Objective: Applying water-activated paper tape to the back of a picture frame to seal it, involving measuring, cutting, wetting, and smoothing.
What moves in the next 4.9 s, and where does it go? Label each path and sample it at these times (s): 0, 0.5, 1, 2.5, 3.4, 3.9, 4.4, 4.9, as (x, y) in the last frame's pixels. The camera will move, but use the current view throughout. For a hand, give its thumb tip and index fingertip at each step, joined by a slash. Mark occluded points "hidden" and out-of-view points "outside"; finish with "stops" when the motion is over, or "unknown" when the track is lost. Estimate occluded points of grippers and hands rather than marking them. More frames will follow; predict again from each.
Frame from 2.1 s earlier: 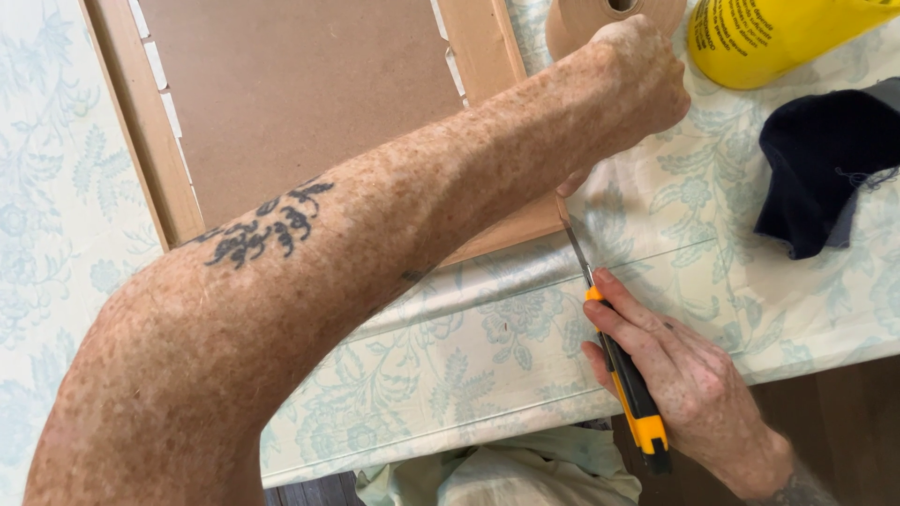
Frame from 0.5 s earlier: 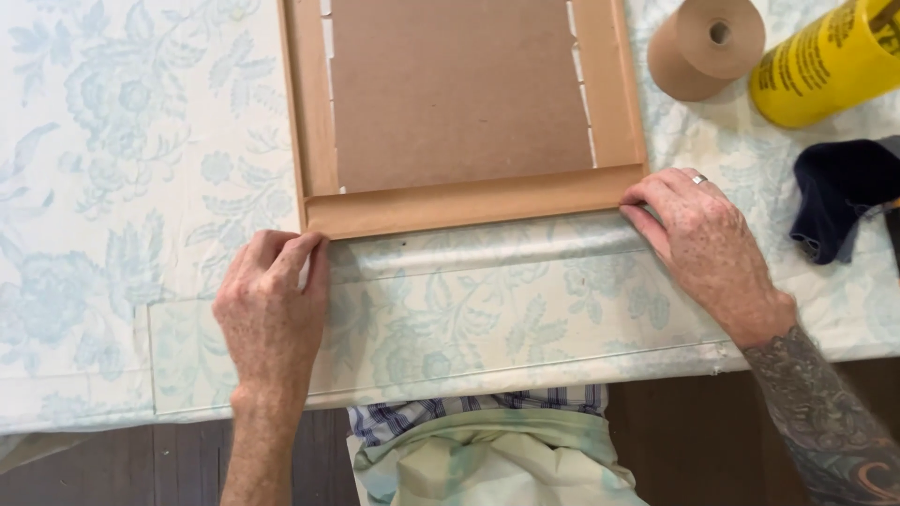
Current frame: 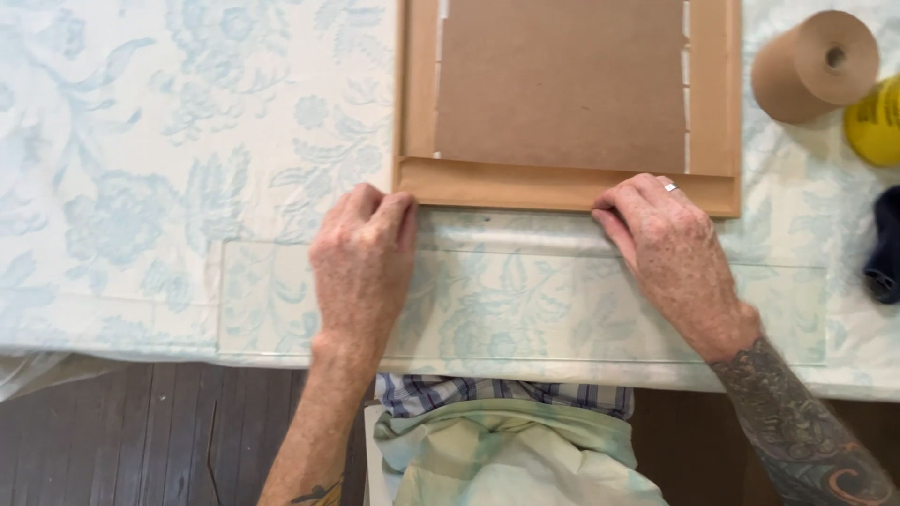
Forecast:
strip of brown paper tape: (565, 188) (573, 188) (575, 188) (553, 198) (550, 212) (495, 197) (570, 201) (562, 203)
left hand: (417, 209)/(407, 203) (390, 207)/(384, 161) (389, 204)/(383, 161) (407, 211)/(409, 203) (410, 204)/(401, 202) (401, 206)/(392, 193) (380, 204)/(377, 188) (395, 216)/(392, 208)
right hand: (597, 214)/(604, 211) (432, 206)/(438, 204) (409, 202)/(413, 199) (731, 232)/(731, 219) (676, 237)/(681, 219) (507, 222)/(510, 213) (422, 220)/(410, 200) (442, 224)/(439, 201)

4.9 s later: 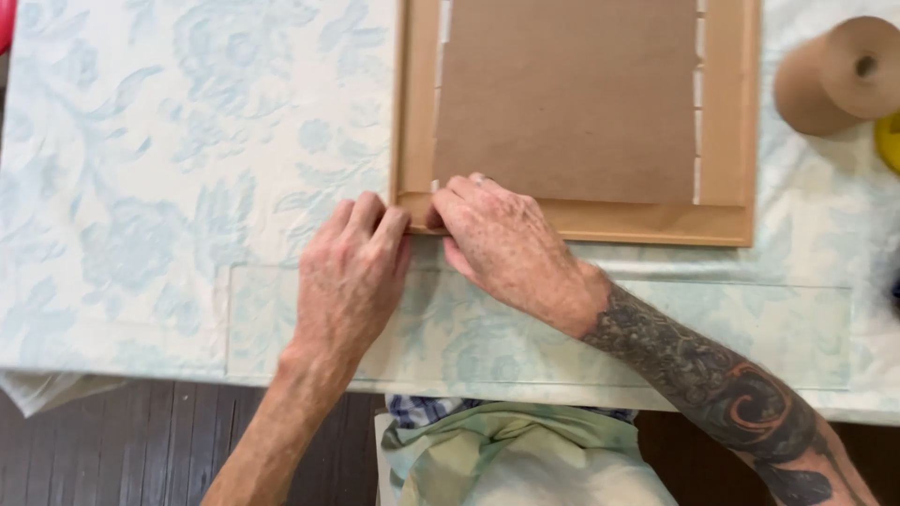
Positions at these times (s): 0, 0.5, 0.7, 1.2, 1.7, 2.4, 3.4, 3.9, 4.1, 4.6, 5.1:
dark navy cloth: outside outside outside outside outside outside outside (641, 162) (649, 151) (520, 124) (469, 121)
strip of brown paper tape: (574, 221) (566, 225) (573, 226) (573, 223) (570, 221) (574, 223) (554, 225) stops
left hand: (402, 241)/(398, 234) (410, 241)/(398, 218) (411, 240)/(396, 229) (486, 235)/(473, 224) (489, 234)/(480, 227) (490, 243)/(467, 237) (629, 323)/(598, 249) (638, 329)/(591, 250) (637, 330)/(590, 250) (640, 329)/(583, 247) (638, 331)/(582, 256)
right hand: (450, 246)/(446, 224) (725, 266)/(729, 248) (734, 261)/(738, 247) (610, 255)/(617, 237) (587, 251)/(599, 235) (665, 249)/(682, 243) (897, 181)/outside (632, 225)/(605, 219) (634, 227)/(605, 222) (498, 222)/(479, 220) (432, 210)/(405, 211)

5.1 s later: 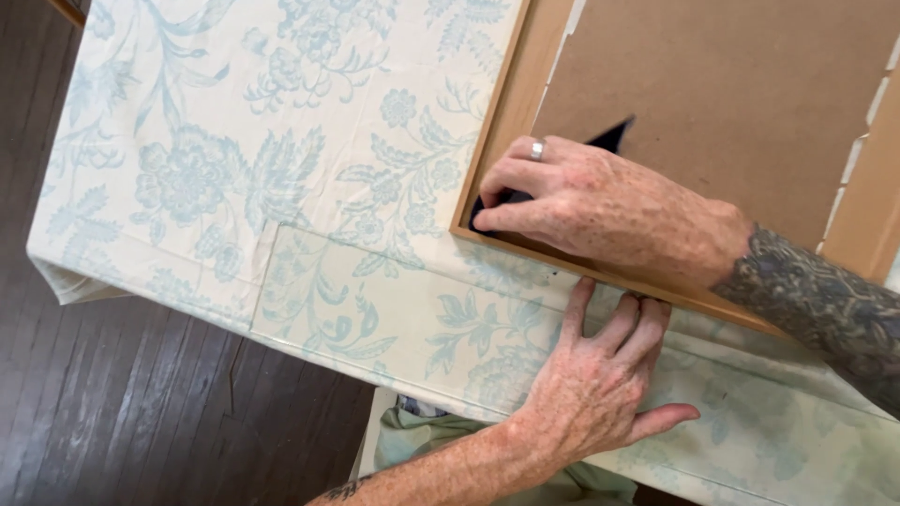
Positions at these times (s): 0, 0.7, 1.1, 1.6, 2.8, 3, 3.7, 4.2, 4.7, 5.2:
dark navy cloth: (591, 148) (597, 138) (596, 136) (806, 235) outside outside outside outside outside outside
wooden picture frame with brown backing: (710, 112) (710, 112) (710, 112) (710, 112) (710, 112) (710, 112) (707, 124) (663, 124) (673, 127) (686, 132)
left hand: (694, 419)/(652, 315) (691, 420)/(647, 322) (692, 418)/(653, 311) (692, 404)/(659, 312) (693, 396)/(666, 311) (692, 397)/(665, 310) (682, 298)/(701, 299) (664, 337)/(731, 255) (668, 335)/(720, 247) (671, 337)/(720, 247)
right hand: (510, 229)/(481, 222) (503, 219)/(463, 202) (507, 221)/(471, 204) (693, 299)/(664, 278) outside outside/(870, 342) (895, 365)/(863, 321) (815, 342)/(768, 329) (792, 352)/(768, 333) (789, 352)/(746, 341)

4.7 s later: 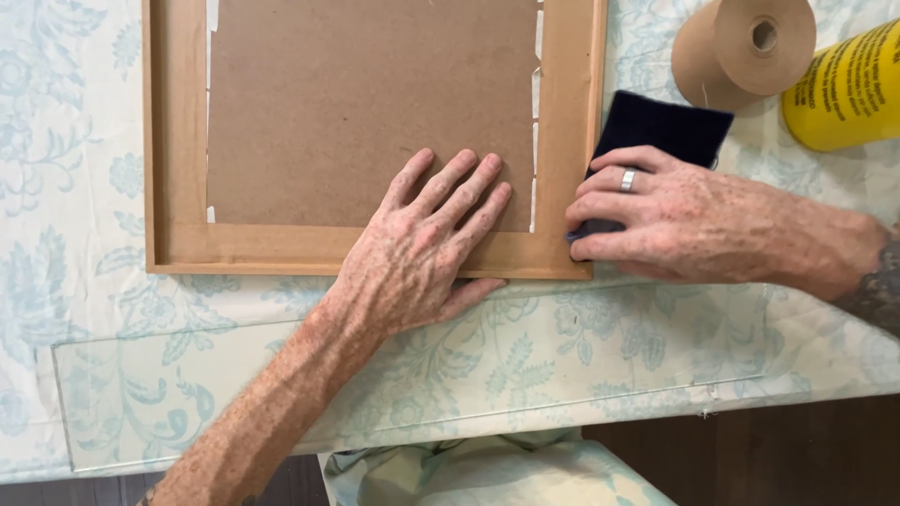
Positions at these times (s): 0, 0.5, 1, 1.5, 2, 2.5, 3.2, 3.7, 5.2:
dark navy cloth: (657, 138) (646, 147) (641, 150) (642, 129) (642, 137) (634, 133) (677, 134) (659, 201) (680, 228)
right hand: (606, 255)/(578, 248) (614, 254)/(575, 259) (611, 256)/(578, 247) (623, 223)/(576, 230) (578, 240)/(582, 253) (605, 241)/(562, 251) (585, 216)/(591, 203) (597, 282)/(589, 262) (611, 274)/(590, 265)

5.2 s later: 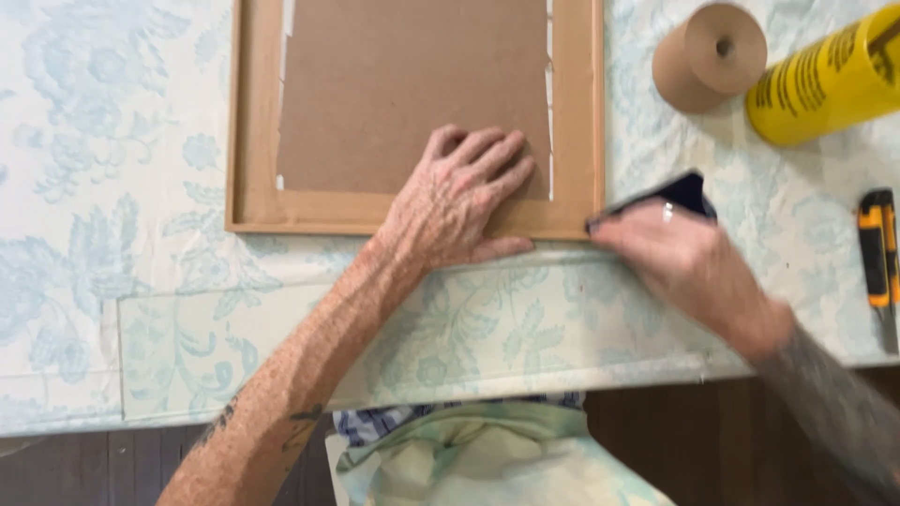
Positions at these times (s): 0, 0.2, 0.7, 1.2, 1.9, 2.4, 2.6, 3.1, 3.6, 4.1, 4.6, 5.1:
dark navy cloth: (668, 197) (671, 191) (658, 200) (576, 186) (329, 179) (355, 149) (288, 214) (301, 133) (285, 132) (276, 127) (414, 133) (599, 137)
left hand: (531, 251)/(526, 159) (536, 247)/(523, 158) (499, 241)/(500, 137) (306, 249)/(241, 139) (290, 233)/(227, 141) (304, 249)/(224, 145) (302, 250)/(221, 147) (301, 251)/(228, 148) (303, 247)/(223, 147) (297, 248)/(241, 137) (298, 249)/(250, 137) (301, 251)/(260, 135)
right hand: (614, 242)/(596, 233) (599, 228)/(592, 212) (613, 240)/(600, 231) (508, 246)/(495, 238) (262, 252)/(241, 248) (343, 243)/(319, 246) (261, 212)/(244, 210) (245, 223)/(238, 218) (274, 234)/(246, 218) (261, 234)/(244, 227) (391, 228)/(384, 231) (572, 224)/(554, 225)

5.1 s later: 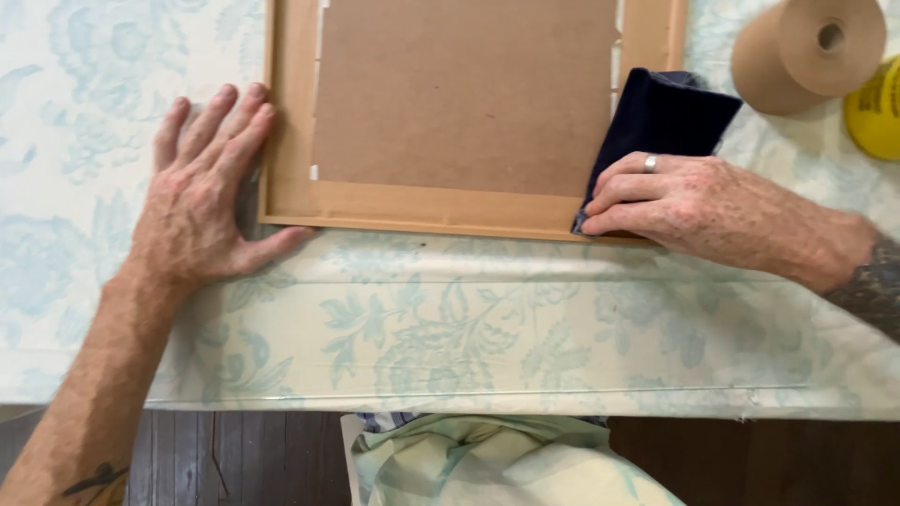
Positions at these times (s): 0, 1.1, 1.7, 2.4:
dark navy cloth: (654, 129) (409, 96) (263, 84) hidden
left hand: (306, 237)/(269, 107) (305, 227)/(259, 103) (301, 224)/(246, 102) (312, 231)/(268, 111)
right hand: (609, 229)/(587, 228) (384, 210)/(384, 210) (237, 216)/(232, 202) unknown

